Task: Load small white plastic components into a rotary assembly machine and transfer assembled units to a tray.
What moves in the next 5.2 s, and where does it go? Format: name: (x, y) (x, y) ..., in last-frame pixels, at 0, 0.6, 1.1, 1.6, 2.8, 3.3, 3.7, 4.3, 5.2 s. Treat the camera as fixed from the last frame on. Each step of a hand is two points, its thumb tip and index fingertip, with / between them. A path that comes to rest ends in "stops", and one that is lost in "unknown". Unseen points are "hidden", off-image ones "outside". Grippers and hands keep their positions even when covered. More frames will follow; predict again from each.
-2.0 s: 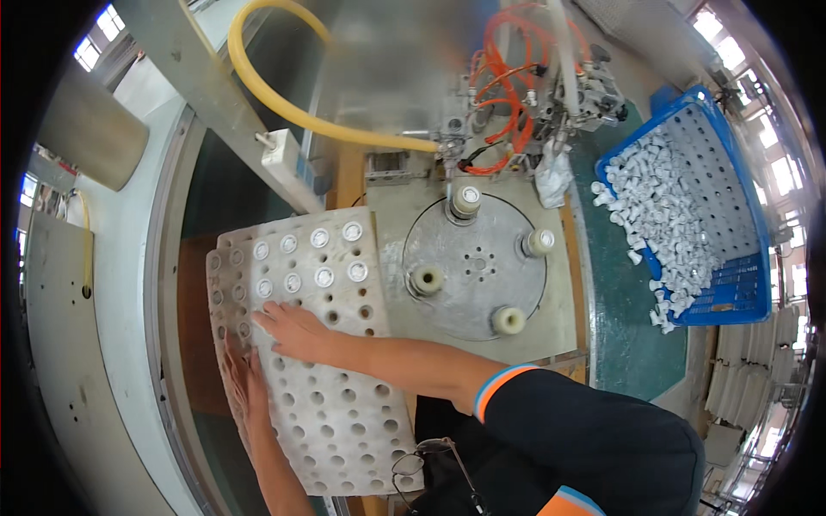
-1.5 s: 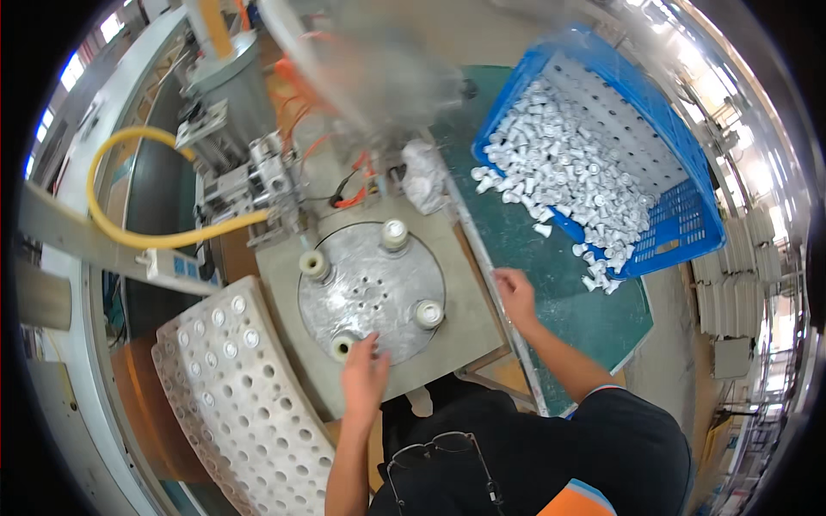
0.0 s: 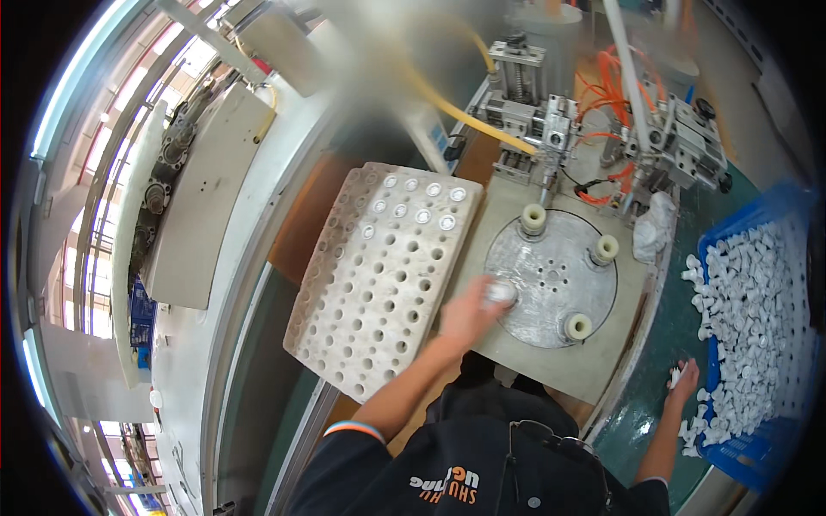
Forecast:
small white plastic component: (501, 293) (365, 229) (395, 231) stops
small white plastic component: (675, 377) (607, 383) (507, 285) (548, 216) stops
small white plastic component: hidden hidden hidden hidden hidden hidden (673, 445) (630, 401) (509, 291)
left hand: (499, 303)/(483, 281) (378, 241)/(363, 223) (398, 266)/(386, 240) (394, 282)/(390, 256) (375, 265)/(367, 243) (391, 280)/(384, 254) (391, 286)/(384, 259) (394, 285)/(389, 261) (557, 335)/(564, 310)
right hand: (688, 360)/(687, 357) (616, 374)/(608, 370) (507, 299)/(511, 279) (562, 318)/(564, 297) (687, 458)/(691, 463) (692, 454)/(699, 455) (680, 447)/(683, 446) (554, 318)/(568, 298) (679, 384)/(692, 372)

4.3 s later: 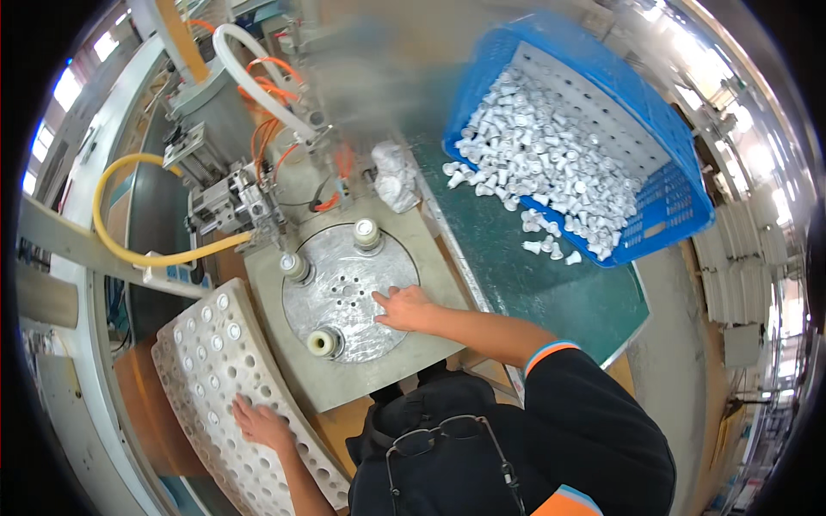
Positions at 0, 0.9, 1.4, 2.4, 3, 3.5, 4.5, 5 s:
small white plastic component: (365, 230) (365, 230) (390, 310) hidden hidden hidden hidden hidden
small white plastic component: (290, 263) (290, 263) (290, 263) (395, 310) (214, 399) (220, 360) hidden hidden
small white plastic component: (504, 310) (322, 340) (322, 340) (322, 340) (322, 340) (322, 340) (322, 340) hidden
small white plastic component: hidden (534, 246) (418, 300) (315, 346) (315, 346) (315, 346) (315, 346) (401, 307)
small white plastic component: hidden hidden hidden (529, 238) (501, 281) (416, 300) (348, 221) (348, 221)
small white plastic component: hidden hidden hidden hidden hidden hidden (557, 265) (319, 340)
left hand: (258, 410)/(236, 397) (393, 330)/(379, 309) (402, 318)/(387, 302) (401, 320)/(386, 305) (221, 399)/(208, 404) (230, 368)/(208, 362) (368, 321)/(363, 318) (403, 320)/(393, 300)
right hand: (380, 319)/(378, 295) (534, 254)/(535, 237) (425, 306)/(421, 292) (528, 253)/(534, 235) (516, 269)/(521, 260) (463, 290)/(464, 273) (555, 264)/(559, 265) (419, 300)/(417, 292)

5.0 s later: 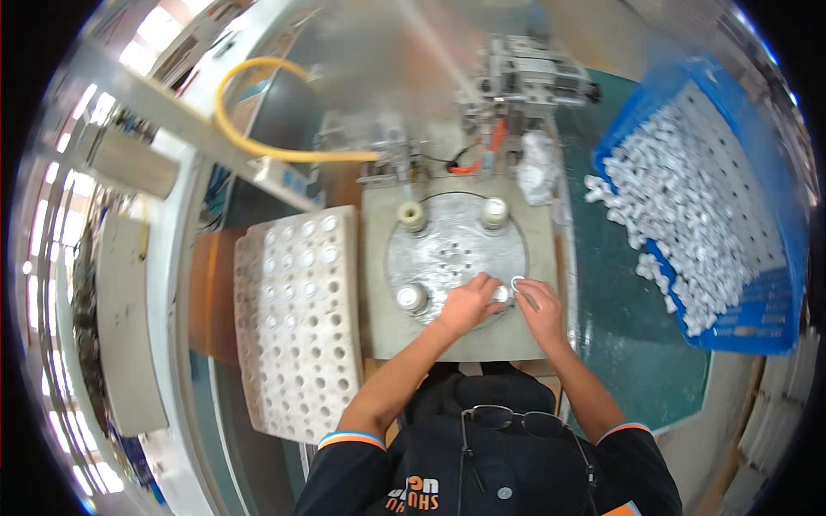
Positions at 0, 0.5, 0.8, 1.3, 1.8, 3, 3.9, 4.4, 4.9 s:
small white plastic component: (499, 295) (325, 291) hidden hidden hidden hidden hidden hidden hidden
small white plastic component: (494, 209) (494, 209) (494, 209) (494, 209) (470, 318) hidden hidden hidden hidden
small white plastic component: (410, 298) (410, 298) (410, 298) (410, 298) (410, 298) (410, 298) (505, 290) (333, 319) (334, 316)
small white plastic component: (519, 284) (499, 295) (498, 209) stops
small white plastic component: hidden hidden hidden (642, 266) (637, 288) (412, 295) stops
small white plastic component: hidden hidden hidden hidden hidden hidden (533, 289) (500, 294) (417, 295)
left hand: (495, 308)/(495, 286) (331, 295)/(321, 281) (337, 294)/(324, 273) (459, 329)/(455, 313) (496, 315)/(494, 291) (392, 345)/(390, 332) (503, 300)/(502, 278) (345, 325)/(332, 312) (378, 344)/(372, 329)
right hand: (518, 296)/(520, 287) (511, 317)/(512, 299) (647, 289)/(659, 281) (632, 274)/(646, 261) (643, 282)/(644, 272) (598, 267)/(603, 253) (540, 291)/(542, 286) (506, 312)/(507, 299) (587, 195)/(595, 179)

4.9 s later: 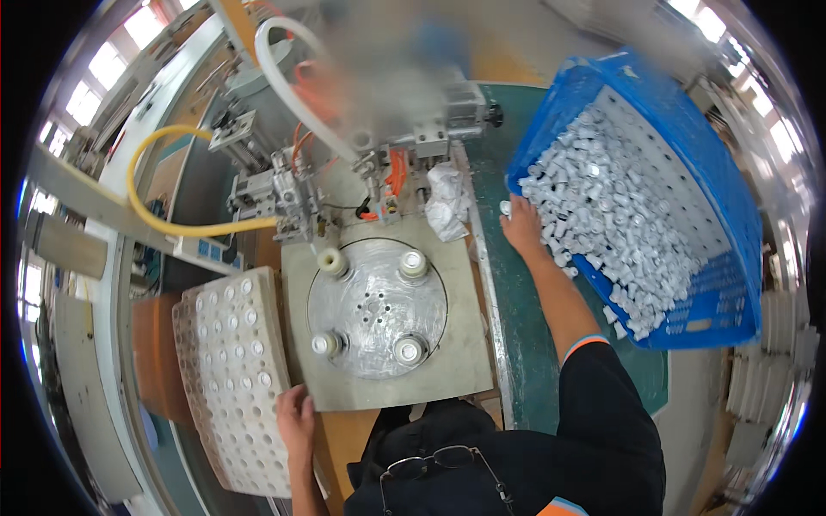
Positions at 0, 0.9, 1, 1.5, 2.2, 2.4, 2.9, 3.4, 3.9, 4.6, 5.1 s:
small white plastic component: (413, 263) (373, 362) (244, 404) hidden hidden hidden hidden hidden hidden hidden hidden
small white plastic component: (324, 343) (324, 343) (324, 343) (324, 343) (324, 343) (324, 343) (324, 343) (421, 339) (366, 347) hidden hidden
small white plastic component: (409, 350) (409, 350) (409, 350) (409, 350) (409, 350) (409, 350) (409, 350) (409, 350) (409, 350) (420, 341) (215, 422)
small white plastic component: (507, 206) (522, 317) (518, 322) (468, 344) (328, 291) stops
small white plastic component: hidden hidden hidden hidden hidden (426, 332) (401, 246) stops
small white plastic component: hidden hidden hidden hidden hidden hidden hidden (569, 279) (472, 276) (327, 271) (327, 271)
small white plastic component: hidden hidden hidden hidden hidden hidden hidden hidden hidden (573, 252) (560, 298)
left hand: (310, 400)/(302, 387) (386, 368)/(372, 350) (265, 402)/(248, 395) (206, 406)/(201, 404) (232, 422)/(224, 412) (236, 404)/(232, 394) (322, 375)/(320, 366) (422, 353)/(415, 331) (377, 350)/(370, 342) (426, 350)/(413, 331) (221, 418)/(210, 420)
right hand: (506, 220)/(513, 201) (536, 302)/(535, 289) (536, 306)/(538, 294) (505, 325)/(506, 319) (377, 337)/(378, 326) (417, 329)/(414, 317) (422, 363)/(419, 341) (563, 276)/(568, 276) (407, 339)/(405, 317) (569, 253)/(576, 246) (560, 291)/(562, 286)

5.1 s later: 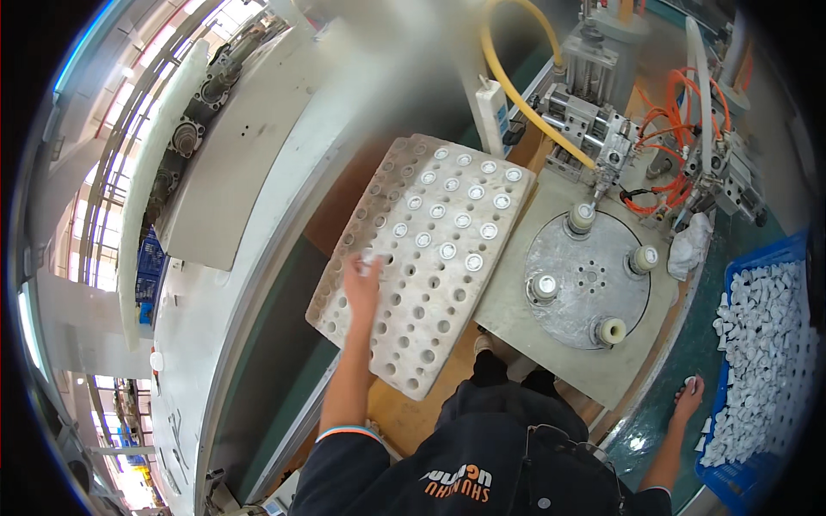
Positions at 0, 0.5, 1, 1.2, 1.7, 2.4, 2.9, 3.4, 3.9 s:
small white plastic component: (645, 257) (645, 257) (645, 257) (642, 333) (413, 271) hidden hidden hidden hidden
small white plastic component: (582, 214) (582, 214) (582, 214) (582, 214) (582, 214) (582, 214) (602, 333) (425, 281) hidden
small white plastic component: (543, 286) (543, 286) (543, 286) (543, 286) (543, 286) (543, 286) (543, 286) (543, 286) (609, 330)
small white plastic component: (690, 384) (666, 380) (642, 343) (637, 340) (592, 333) (541, 284) stops
small white plastic component: hidden hidden hidden hidden hidden (718, 327) (704, 352) (704, 373) (648, 349)
left hand: (379, 262)/(362, 256) (389, 250)/(372, 231) (591, 337)/(597, 314) (603, 343)/(612, 322) (413, 279)/(400, 263) (597, 341)/(606, 315) (600, 348)/(604, 324) (434, 290)/(423, 270) (605, 341)/(612, 320)
right hand: (690, 380)/(692, 378) (673, 381)/(675, 381) (639, 350)/(642, 345) (633, 349)/(638, 343) (588, 353)/(596, 339) (710, 341)/(723, 328) (701, 353)/(711, 343) (710, 369)/(712, 368) (649, 357)/(653, 352)

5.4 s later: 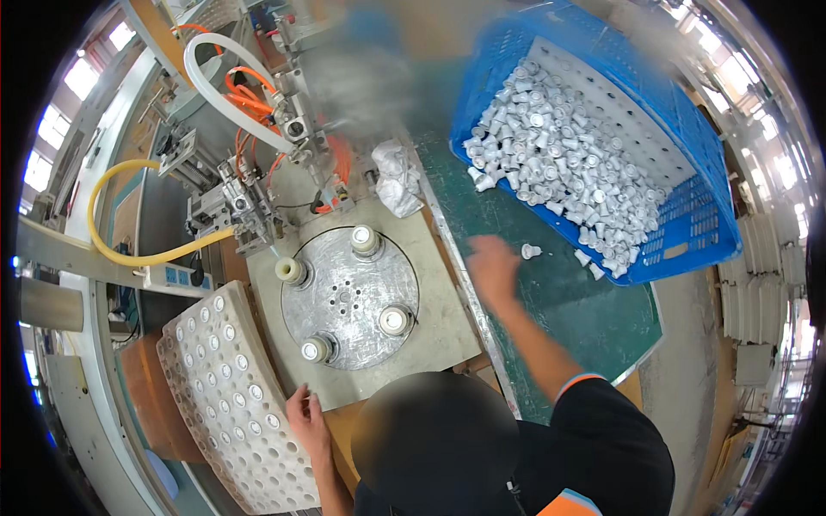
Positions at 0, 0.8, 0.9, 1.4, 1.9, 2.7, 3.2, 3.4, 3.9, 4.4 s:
small white plastic component: (364, 237) (399, 317) (395, 317) (369, 375) (396, 378) (363, 398) (366, 378) hidden hidden hidden
small white plastic component: (314, 350) (314, 350) (314, 350) (314, 350) (314, 350) (314, 350) (314, 350) (314, 350) (360, 337) (229, 459)
small white plastic component: (530, 252) (438, 303) (422, 307) (289, 269) stops
small white plastic component: hidden hidden hidden hidden hidden (446, 290) (322, 340) stops
pair of white plastic components: hidden hidden hidden hidden hidden hidden (436, 322) (454, 312) (461, 328) (442, 367)
left hand: (312, 398)/(305, 388) (401, 332)/(391, 311) (403, 331)/(392, 313) (374, 377)/(368, 366) (405, 376)/(398, 367) (370, 393)/(368, 387) (371, 372)/(369, 365) (399, 330)/(388, 315) (367, 346)/(343, 334) (221, 459)/(219, 465)
right hand: (476, 258)/(476, 244) (438, 298)/(436, 296) (422, 303)/(420, 301) (474, 243)/(475, 227) (533, 224)/(536, 210) (454, 287)/(448, 283) (431, 308)/(425, 301) (455, 303)/(446, 289) (456, 317)/(443, 305) (434, 359)/(429, 335)

